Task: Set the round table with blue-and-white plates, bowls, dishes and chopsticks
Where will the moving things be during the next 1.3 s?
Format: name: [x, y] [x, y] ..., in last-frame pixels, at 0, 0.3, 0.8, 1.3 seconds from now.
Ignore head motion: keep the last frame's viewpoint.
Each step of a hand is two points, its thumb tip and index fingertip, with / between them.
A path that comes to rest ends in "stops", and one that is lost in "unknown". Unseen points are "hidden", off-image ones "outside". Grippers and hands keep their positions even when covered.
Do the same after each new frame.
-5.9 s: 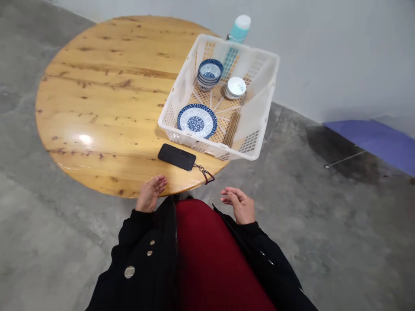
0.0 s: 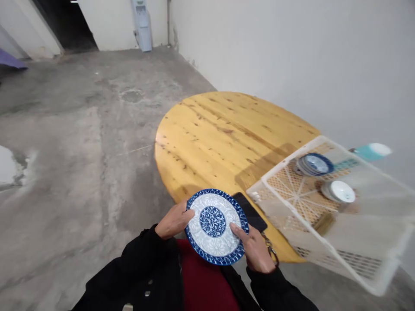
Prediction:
blue-and-white plate: [215, 225] [158, 221] [160, 187] [173, 156]
left hand: [197, 213]/[198, 209] [140, 211]/[146, 209] [149, 177]/[153, 179] [167, 144]/[171, 148]
right hand: [230, 222]/[225, 218] [171, 216]/[173, 213] [173, 185]/[174, 188] [185, 158]/[184, 162]

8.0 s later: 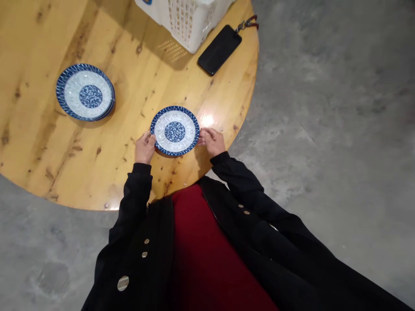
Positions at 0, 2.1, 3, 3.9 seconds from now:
right hand: [203, 131]/[201, 132] [189, 141]/[189, 143] [196, 178]/[195, 176] [188, 199]/[186, 198]

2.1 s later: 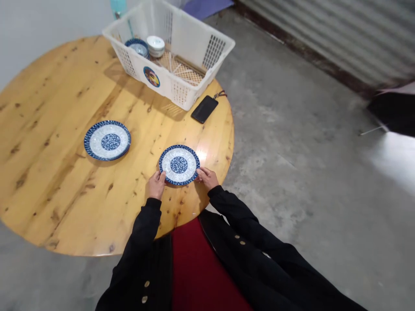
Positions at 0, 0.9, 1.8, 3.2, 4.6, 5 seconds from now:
right hand: [197, 170]/[196, 172] [207, 203]/[205, 202] [202, 229]/[199, 227] [178, 183]/[178, 188] [179, 180]/[178, 180] [176, 189]/[174, 193]

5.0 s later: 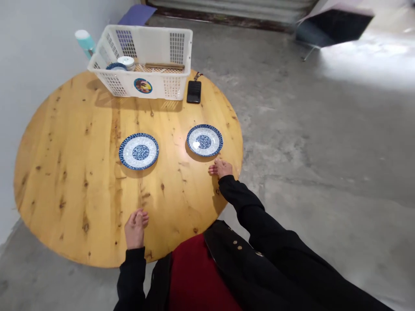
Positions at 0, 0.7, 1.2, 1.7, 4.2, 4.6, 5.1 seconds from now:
blue-and-white plate: [139, 151] [139, 151] [139, 151] [139, 151] [161, 197] [163, 199] [160, 203]
left hand: [142, 210]/[143, 210] [154, 207]/[154, 208] [156, 208]/[155, 209] [154, 210]/[155, 211] [145, 205]/[138, 196] [147, 207]/[142, 198] [144, 211]/[141, 199]
right hand: [214, 159]/[215, 162] [212, 151]/[213, 151] [212, 152]/[213, 151] [210, 152]/[212, 151] [179, 201]/[183, 200] [180, 207]/[184, 205] [177, 211]/[181, 210]

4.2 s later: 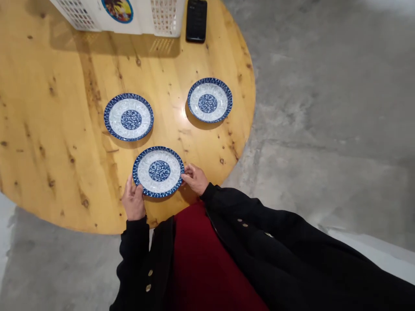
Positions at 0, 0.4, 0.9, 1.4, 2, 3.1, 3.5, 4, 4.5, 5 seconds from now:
left hand: [141, 182]/[132, 173] [145, 183]/[137, 173] [142, 187]/[136, 174] [141, 186]/[137, 175] [128, 208]/[128, 201] [167, 270]/[163, 257] [156, 273]/[154, 256] [94, 289]/[98, 271] [92, 275]/[100, 257] [87, 234]/[94, 223]
right hand: [179, 175]/[183, 173] [181, 180]/[184, 177] [177, 184]/[182, 182] [175, 191]/[180, 187] [187, 212]/[187, 209] [196, 247]/[192, 247] [188, 246]/[185, 244] [145, 264]/[141, 264] [151, 244]/[153, 245] [164, 192]/[165, 196]

